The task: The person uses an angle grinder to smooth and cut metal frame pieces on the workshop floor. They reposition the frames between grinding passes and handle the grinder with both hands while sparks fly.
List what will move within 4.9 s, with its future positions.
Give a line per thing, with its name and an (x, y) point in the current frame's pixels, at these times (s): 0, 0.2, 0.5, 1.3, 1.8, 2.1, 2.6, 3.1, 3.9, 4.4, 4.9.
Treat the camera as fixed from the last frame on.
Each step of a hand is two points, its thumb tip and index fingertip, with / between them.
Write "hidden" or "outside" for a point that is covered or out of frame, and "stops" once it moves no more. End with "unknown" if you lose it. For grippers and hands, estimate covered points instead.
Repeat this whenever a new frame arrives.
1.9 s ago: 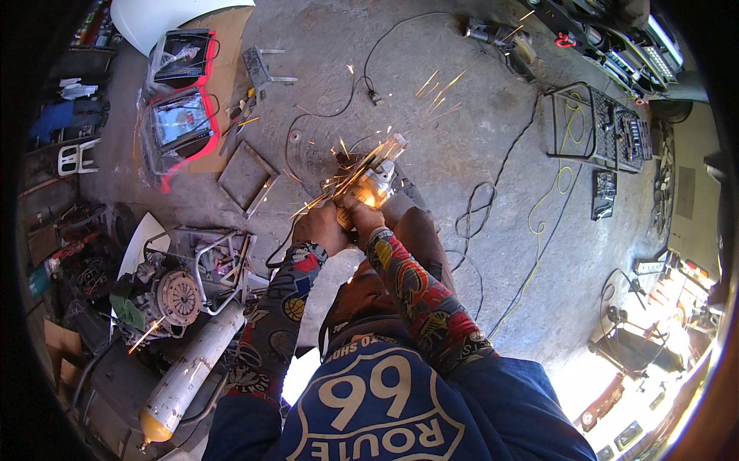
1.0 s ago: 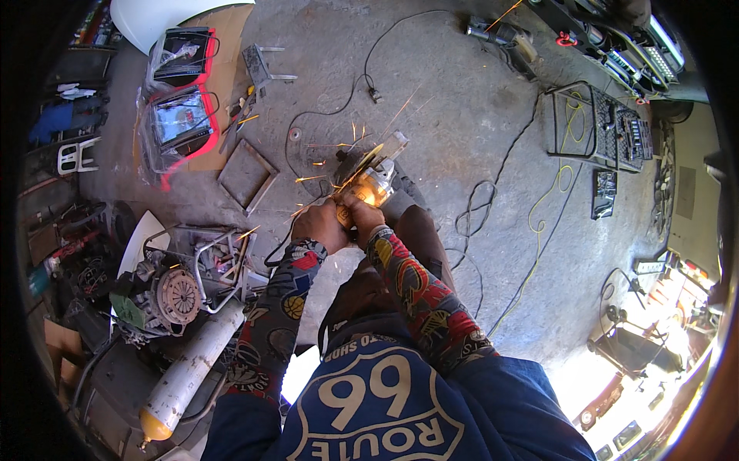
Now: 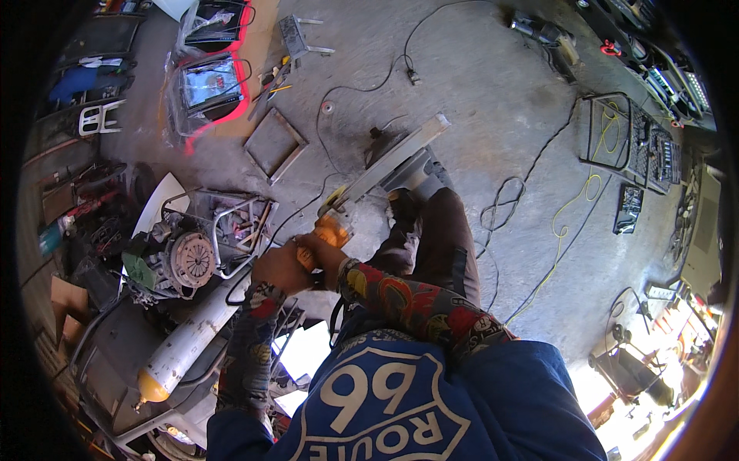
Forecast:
orange angle grinder: (330, 233) (324, 246) (328, 247) (354, 222) (397, 183) (403, 179) (404, 177) (408, 177) (408, 177) (401, 185) (497, 232)
left hand: (323, 282)/(297, 254) (315, 299)/(290, 272) (320, 298)/(295, 275) (343, 271)/(317, 243) (372, 232)/(354, 205) (377, 227)/(361, 197) (377, 220)/(363, 196) (383, 220)/(365, 197) (382, 223)/(365, 199) (386, 235)/(365, 204) (464, 274)/(456, 241)
right hand: (301, 234)/(302, 245) (291, 255)/(295, 266) (296, 256)/(299, 270) (324, 227)/(333, 236) (364, 186)/(369, 193) (370, 181)/(375, 188) (376, 178)/(380, 187) (378, 177)/(382, 185) (377, 180)/(381, 188) (374, 194)/(379, 195) (487, 226)/(470, 228)

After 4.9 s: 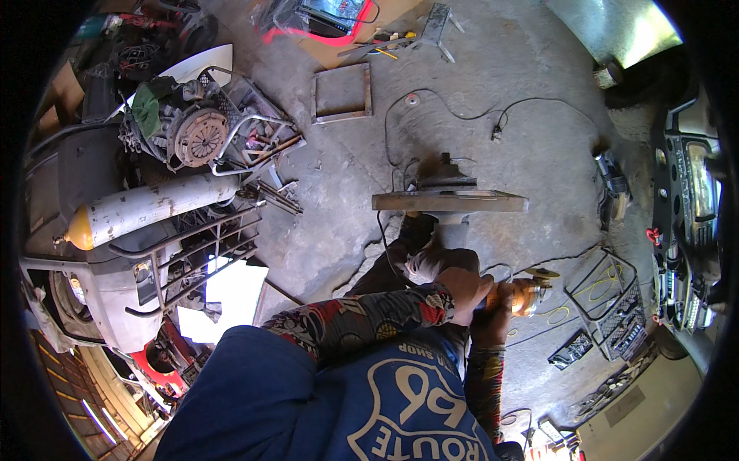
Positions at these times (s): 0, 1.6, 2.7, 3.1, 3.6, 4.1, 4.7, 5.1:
orange angle grinder: (514, 297) (325, 237) (388, 114) (440, 118) (482, 109) (481, 98) (491, 110) (501, 131)
left hand: (470, 312)/(481, 284) (291, 242)/(306, 218) (346, 122)/(357, 102) (399, 102)/(416, 90) (457, 77)/(475, 81) (466, 58)/(487, 72) (486, 69)/(501, 90) (500, 92)/(515, 109)
right hand: (509, 288)/(493, 279) (304, 223)/(314, 224) (368, 97)/(372, 106) (430, 95)/(428, 102) (488, 94)/(481, 95) (493, 88)/(486, 90) (502, 106)/(496, 107) (517, 130)/(507, 131)

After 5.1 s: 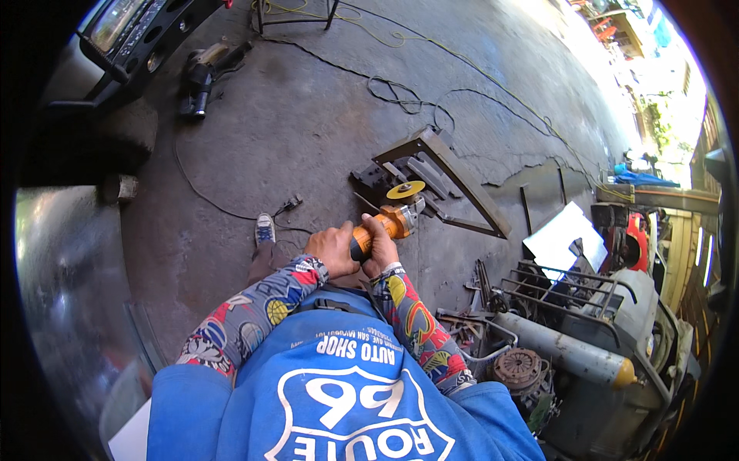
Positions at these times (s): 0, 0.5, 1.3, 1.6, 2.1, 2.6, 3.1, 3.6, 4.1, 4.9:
orange angle grinder: (387, 226) (381, 190) (379, 179) stops
left hand: (356, 264)/(345, 236) (359, 232)/(346, 204) (353, 216)/(344, 192) (354, 217)/(348, 191) (355, 216)/(349, 189) (356, 215)/(351, 188) stops
right hand: (367, 214)/(366, 219) (356, 185)/(358, 198) (358, 170)/(360, 189) stops

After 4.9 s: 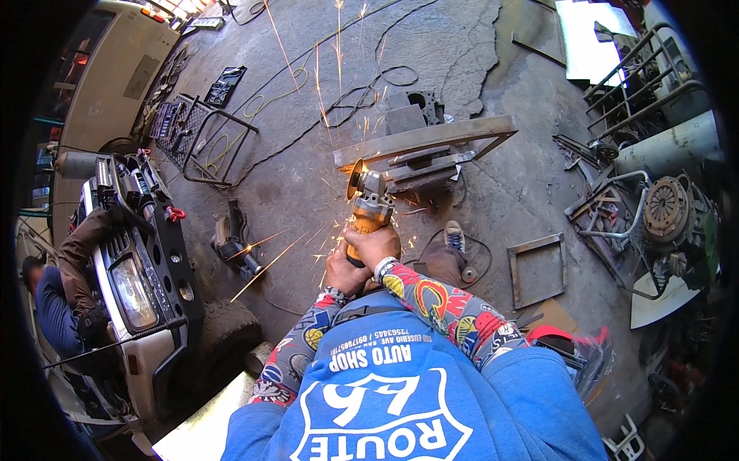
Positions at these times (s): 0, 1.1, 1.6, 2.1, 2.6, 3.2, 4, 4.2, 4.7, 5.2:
orange angle grinder: (368, 216) (379, 223) (362, 222) (333, 238) (356, 257) (350, 283) (344, 255) (353, 237) (372, 237) (382, 239)
welded rectangular steel frame: (425, 146) (425, 146) (425, 146) (425, 146) (425, 146) (425, 146) (433, 136) (429, 126) (406, 101) (411, 105)
left hand: (378, 262)/(359, 241) (383, 267)/(359, 245) (376, 253)/(358, 243) (361, 268)/(347, 258) (385, 278)/(374, 277) (381, 300)/(375, 301) (367, 260)/(367, 262) (376, 245)/(372, 243) (392, 236)/(378, 230) (388, 229)/(373, 224)
right hand: (346, 232)/(369, 230) (348, 237)/(371, 230) (339, 245)/(358, 227) (420, 230)/(428, 219) (455, 234)/(461, 221) (471, 206)/(477, 202) (485, 143)/(494, 132) (488, 134)/(493, 130) (485, 122)/(487, 127) (481, 121)/(486, 128)

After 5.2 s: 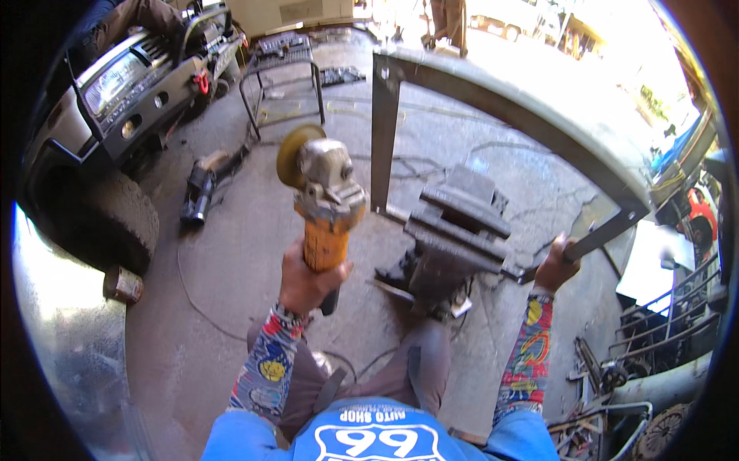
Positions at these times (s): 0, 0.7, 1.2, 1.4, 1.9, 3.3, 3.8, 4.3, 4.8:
orange angle grinder: (327, 225) (285, 259) (308, 236) (310, 239) (324, 276) (352, 272) stops
welded rectangular steel frame: (491, 173) (489, 167) (489, 167) (489, 167) (502, 162) (487, 172) stops
bent steel vise handle: (395, 290) (395, 290) (395, 290) (395, 290) (395, 290) (395, 290) (395, 290) (466, 306) (426, 305)
left hand: (347, 267)/(334, 245) (293, 254)/(311, 264) (330, 246)/(332, 255) (331, 258)/(322, 262) (324, 306)/(307, 288) (306, 197)/(313, 204) (369, 244)/(376, 257) (456, 347)/(469, 314) (398, 317)/(406, 298)
right hand: (561, 236)/(559, 251) (316, 309)/(325, 298) (365, 306)/(376, 296) (531, 297)/(549, 292) (575, 248)/(579, 243) (565, 235)/(566, 248) (564, 233)/(561, 248) (559, 233)/(561, 248) (558, 229)/(556, 247)

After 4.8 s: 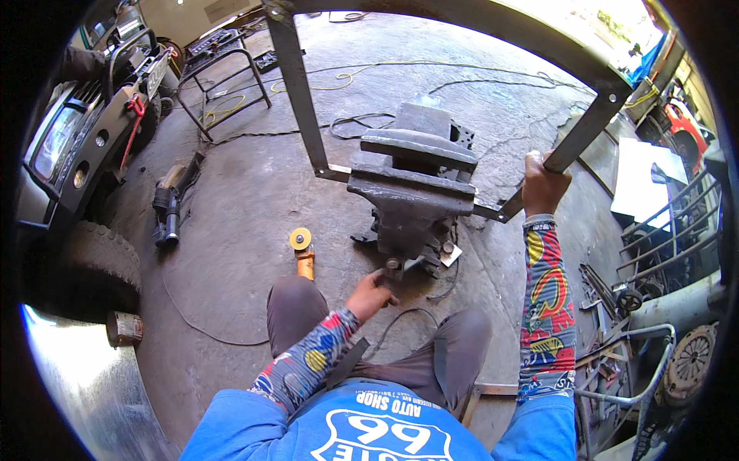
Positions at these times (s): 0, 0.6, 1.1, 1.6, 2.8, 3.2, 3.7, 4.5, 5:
welded rectangular steel frame: (436, 104) (457, 79) (415, 78) (459, 188) (451, 398) (460, 398) (459, 394) (463, 394) (449, 392)
gray spare grinding disc: hidden hidden hidden hidden (401, 395) (398, 390) (375, 326) (376, 298) (376, 298)
left hand: (382, 285)/(385, 261) (319, 118)/(327, 117) (307, 122)/(327, 128) (271, 96)/(309, 115) (451, 334)/(443, 332) (379, 401)/(401, 398) (377, 353)/(383, 347) (397, 330)/(377, 327) (288, 286)/(287, 288)
right hand: (534, 150)/(537, 170) (555, 138)/(558, 157) (546, 69)/(555, 63) unknown

